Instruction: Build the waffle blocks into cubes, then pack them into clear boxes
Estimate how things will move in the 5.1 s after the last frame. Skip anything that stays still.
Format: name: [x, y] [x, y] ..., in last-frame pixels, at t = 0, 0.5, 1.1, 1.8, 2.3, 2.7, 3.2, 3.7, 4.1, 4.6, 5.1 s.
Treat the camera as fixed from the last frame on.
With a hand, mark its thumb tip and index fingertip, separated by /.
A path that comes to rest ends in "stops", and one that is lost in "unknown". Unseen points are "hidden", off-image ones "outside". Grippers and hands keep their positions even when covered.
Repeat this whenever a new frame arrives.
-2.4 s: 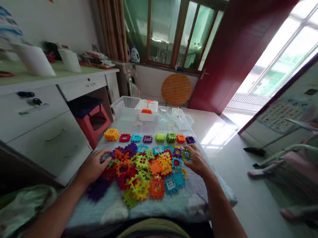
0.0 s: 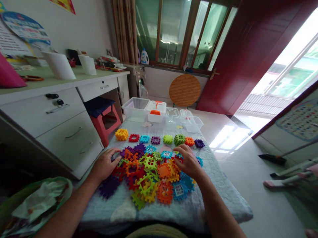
blue waffle block: hidden hidden hidden [186, 158] [186, 159] [188, 158] [187, 166] [185, 165] [179, 161] stops
right hand: [176, 159]/[173, 152] [188, 160]/[183, 157] [178, 166]/[175, 156] [197, 156]/[197, 151] [195, 166]/[185, 152] [190, 164]/[183, 151] [190, 173]/[182, 162] [186, 173]/[183, 164] [179, 168]/[177, 158] stops

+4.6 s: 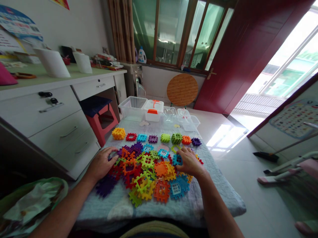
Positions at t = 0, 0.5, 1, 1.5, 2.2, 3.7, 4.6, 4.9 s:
blue waffle block: [177, 159] [176, 159] [168, 157] [167, 157] [168, 157] [143, 136] stops
left hand: [118, 155]/[118, 151] [118, 155]/[118, 151] [118, 155]/[117, 152] [110, 150]/[110, 146] [169, 165]/[171, 155] [138, 141]/[145, 133] [140, 142]/[147, 133] [137, 136]/[146, 127]
right hand: [177, 167]/[176, 156] [176, 167]/[176, 157] [168, 164]/[167, 153] [173, 163]/[170, 151] [182, 155]/[178, 147] [184, 153]/[181, 152] stops

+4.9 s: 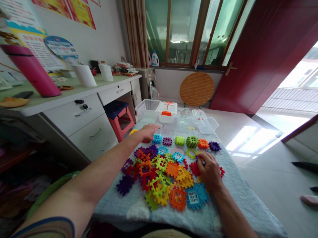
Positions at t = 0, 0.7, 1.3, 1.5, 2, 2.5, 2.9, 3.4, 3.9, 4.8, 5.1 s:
left hand: [152, 139]/[160, 129] [132, 188]/[138, 164] [148, 185]/[151, 174] [146, 175]/[147, 165] [152, 157]/[150, 165] [138, 179]/[136, 163] [132, 181]/[135, 168] [130, 166]/[132, 167] [145, 153]/[146, 152] [144, 162]/[143, 162] [146, 166]/[143, 162]

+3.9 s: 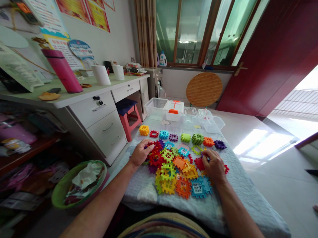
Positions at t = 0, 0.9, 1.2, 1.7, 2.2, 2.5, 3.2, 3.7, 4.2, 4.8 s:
red waffle block: [156, 158] [156, 158] [154, 158] [156, 160] [157, 159] [156, 154] [155, 131] stops
left hand: [154, 145]/[154, 145] [153, 153]/[152, 153] [155, 157]/[152, 153] [159, 165]/[155, 155] [160, 164]/[155, 156] [159, 159]/[154, 150] [153, 136]/[156, 130] [152, 138]/[155, 133] [152, 139]/[154, 134] [167, 143]/[171, 143]

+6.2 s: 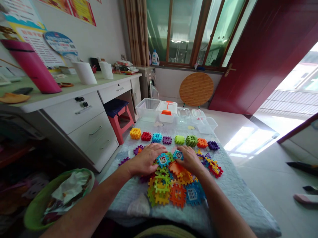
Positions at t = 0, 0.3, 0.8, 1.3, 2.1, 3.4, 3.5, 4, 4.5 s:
blue block with white window: [163, 159] [162, 161] [162, 161] [161, 162] [161, 136] [157, 137] stops
blue block with white window: [178, 155] [176, 153] [163, 159] [162, 159] [162, 135] [158, 135] stops
left hand: [156, 165]/[167, 155] [146, 151]/[148, 149] [136, 150]/[137, 152] [135, 150]/[136, 154] [135, 150]/[136, 154] [135, 151]/[135, 154] [135, 150]/[135, 153] [142, 151]/[144, 147] [149, 154]/[150, 150]
right hand: [178, 159]/[177, 150] [178, 159]/[171, 145] [169, 168]/[155, 153] [167, 167]/[155, 152] [162, 141]/[157, 127] [177, 151]/[174, 145] [181, 154]/[178, 148] [192, 165]/[190, 163] [194, 166]/[192, 166]

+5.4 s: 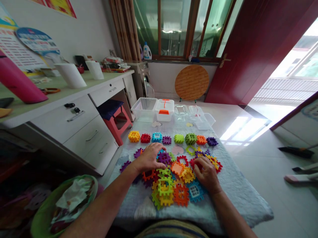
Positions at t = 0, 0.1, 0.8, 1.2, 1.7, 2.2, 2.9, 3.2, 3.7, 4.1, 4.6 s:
purple waffle block: [164, 158] [163, 157] [166, 159] [167, 160] [168, 155] [170, 138] stops
left hand: [165, 167]/[166, 152] [164, 167]/[166, 151] [158, 161]/[171, 155] [161, 162]/[171, 158] [165, 161]/[170, 154] [166, 143]/[168, 138] [167, 145]/[168, 140] [168, 144]/[169, 139] [154, 144]/[156, 135] [151, 151]/[151, 147] [154, 151]/[155, 147]

